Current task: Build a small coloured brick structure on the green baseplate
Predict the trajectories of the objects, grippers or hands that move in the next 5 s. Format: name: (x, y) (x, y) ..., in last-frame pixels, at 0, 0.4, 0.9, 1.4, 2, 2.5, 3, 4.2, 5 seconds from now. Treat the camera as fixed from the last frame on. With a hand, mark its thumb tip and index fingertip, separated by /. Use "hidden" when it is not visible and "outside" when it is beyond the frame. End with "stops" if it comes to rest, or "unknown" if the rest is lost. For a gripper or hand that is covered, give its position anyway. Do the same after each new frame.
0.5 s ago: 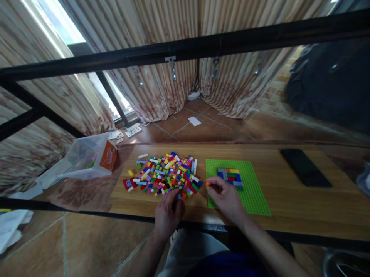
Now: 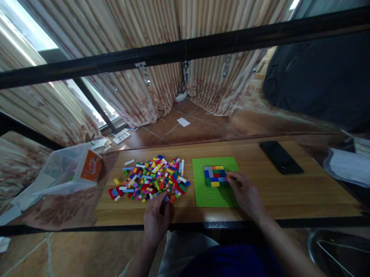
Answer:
right hand: (229, 178)/(226, 175) (222, 175)/(218, 173) (224, 175)/(220, 173) (225, 176)/(220, 172) (231, 184)/(220, 177) (233, 184)/(221, 177) (215, 191)/(210, 186) (188, 192)/(186, 189) (190, 193)/(184, 189)

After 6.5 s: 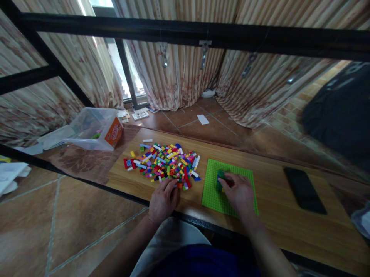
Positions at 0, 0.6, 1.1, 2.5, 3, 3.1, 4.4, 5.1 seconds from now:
dark green brick: (221, 175) (222, 174) (222, 174) (198, 184) (193, 184) stops
left hand: (176, 189)/(178, 181) (176, 189)/(178, 181) (177, 189)/(179, 181) (175, 188)/(178, 180) (181, 188)/(183, 179) (188, 189)/(191, 180) (219, 180)/(217, 167) (221, 180)/(219, 168)
right hand: (221, 178)/(224, 176) (223, 176)/(219, 170) (221, 176)/(219, 171) (197, 186)/(197, 178) (231, 187)/(229, 181) (243, 186)/(240, 181) (257, 184)/(252, 181) (257, 184)/(251, 181)

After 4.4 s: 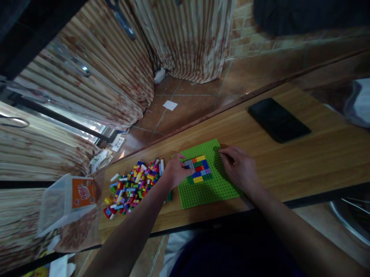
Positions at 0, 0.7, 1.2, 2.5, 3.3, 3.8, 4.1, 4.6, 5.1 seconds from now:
left hand: (191, 172)/(185, 160) (192, 171)/(186, 160) (190, 169)/(189, 164) (192, 170)/(190, 167) (206, 185)/(195, 164) (217, 189)/(202, 166) (215, 188)/(202, 165) (218, 190)/(207, 167) (217, 194)/(205, 173)
right hand: (222, 156)/(218, 154) (222, 156)/(218, 155) (222, 156)/(218, 155) (222, 157)/(218, 155) (222, 157)/(219, 155) (231, 152)/(227, 150) (253, 155)/(249, 152) (242, 165)/(238, 161) (242, 165)/(239, 161)

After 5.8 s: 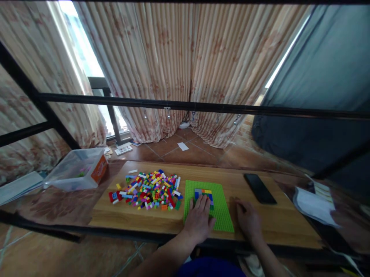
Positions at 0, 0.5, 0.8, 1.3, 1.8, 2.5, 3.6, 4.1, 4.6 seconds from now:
left hand: (216, 219)/(210, 200) (213, 216)/(210, 199) (212, 215)/(210, 199) (212, 215)/(210, 199) (217, 220)/(212, 202) (202, 211)/(199, 193) (200, 213)/(200, 193) (200, 212)/(200, 194) (206, 214)/(206, 201)
right hand: (238, 204)/(235, 203) (239, 203)/(234, 201) (240, 203)/(234, 201) (241, 203)/(235, 200) (239, 205)/(237, 204) (220, 192)/(219, 190) (201, 198)/(197, 194) (211, 199)/(209, 194) (209, 200)/(206, 196)

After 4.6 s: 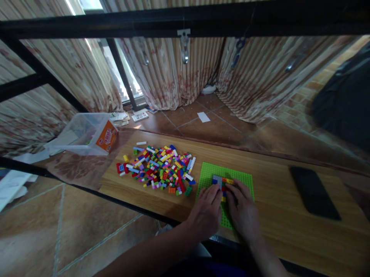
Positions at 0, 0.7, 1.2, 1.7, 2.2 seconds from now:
left hand: (221, 210)/(224, 193) (217, 219)/(219, 203) (210, 232)/(215, 224) (208, 231)/(214, 219) (207, 230)/(215, 220)
right hand: (228, 193)/(225, 186) (224, 202)/(223, 194) (190, 196)/(185, 191) (187, 197)/(186, 196) (189, 199)/(185, 195)

